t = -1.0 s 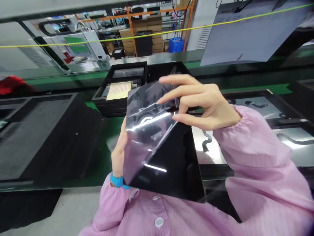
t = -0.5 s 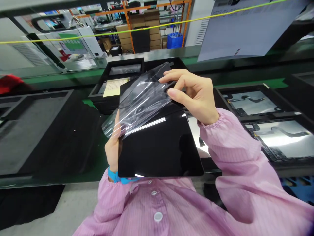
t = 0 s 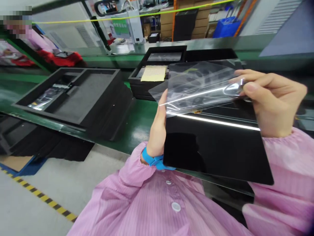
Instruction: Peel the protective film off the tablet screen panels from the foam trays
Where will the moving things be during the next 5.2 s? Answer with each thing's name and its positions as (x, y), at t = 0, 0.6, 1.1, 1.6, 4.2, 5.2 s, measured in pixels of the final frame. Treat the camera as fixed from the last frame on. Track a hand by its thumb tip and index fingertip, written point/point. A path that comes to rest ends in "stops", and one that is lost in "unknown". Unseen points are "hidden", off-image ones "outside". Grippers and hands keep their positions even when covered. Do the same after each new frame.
black tablet screen panel with film: (212, 123) (140, 84) (102, 91) (77, 95) (84, 96) (84, 96)
black tablet screen panel with film: hidden (175, 139) (175, 139) (182, 125) (210, 133) (197, 128)
left hand: (160, 102)/(169, 88) (111, 86)/(113, 75) unknown
right hand: (243, 85)/(245, 91) (208, 92)/(203, 95) (170, 155)/(158, 148) (167, 140)/(171, 137) (255, 142)/(237, 131) (232, 99)/(245, 110)

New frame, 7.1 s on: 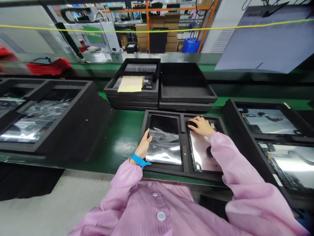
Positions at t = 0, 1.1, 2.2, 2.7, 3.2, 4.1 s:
black tablet screen panel with film: (204, 146) (198, 152) (203, 152) (202, 155) (187, 159) (173, 160)
right hand: (188, 126)/(189, 122) (189, 201)/(178, 192) unknown

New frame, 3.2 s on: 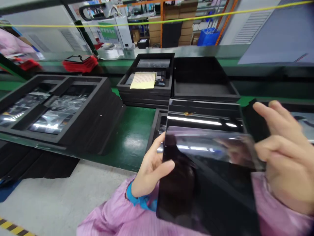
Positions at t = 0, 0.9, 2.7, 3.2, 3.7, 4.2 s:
black tablet screen panel with film: (207, 167) (187, 165) (205, 147) outside (72, 98) (63, 107)
left hand: (173, 160)/(167, 131) (156, 163)/(151, 137) (169, 125)/(169, 111) (12, 83)/outside (68, 110)/(77, 94) (117, 116)/(123, 107)
right hand: (266, 144)/(256, 154) outside/(211, 212) (220, 109)/(225, 121) (184, 128)/(183, 123) (159, 160)/(157, 159) (179, 120)/(183, 121)

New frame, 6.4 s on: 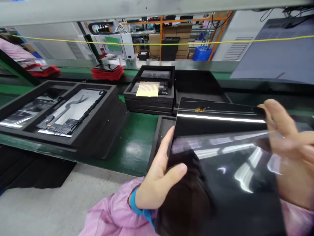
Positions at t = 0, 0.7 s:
black tablet screen panel with film: (221, 170) (185, 162)
left hand: (184, 163)/(178, 126) (151, 150)/(148, 130)
right hand: (287, 142)/(279, 135) (202, 215)/(179, 190)

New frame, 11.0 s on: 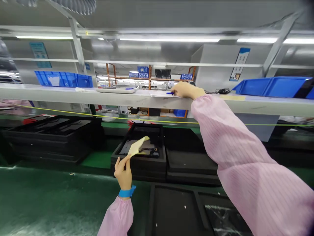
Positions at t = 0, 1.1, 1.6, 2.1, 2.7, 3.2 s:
yellow paper slip: (137, 146) (185, 186) (185, 206) (179, 233) (176, 232) (176, 231)
blue ballpoint pen: (172, 93) (228, 195) (205, 196) (202, 215) (192, 219) (189, 222)
left hand: (128, 159)/(131, 157) (172, 183)/(172, 177) (176, 205)/(171, 201) (169, 221)/(169, 191) (168, 219)/(164, 204) (167, 218)/(164, 203)
right hand: (175, 91)/(171, 91) (216, 178)/(212, 185) (189, 200)/(200, 195) (186, 201)/(180, 203) (168, 224)/(179, 234) (170, 226)/(180, 234)

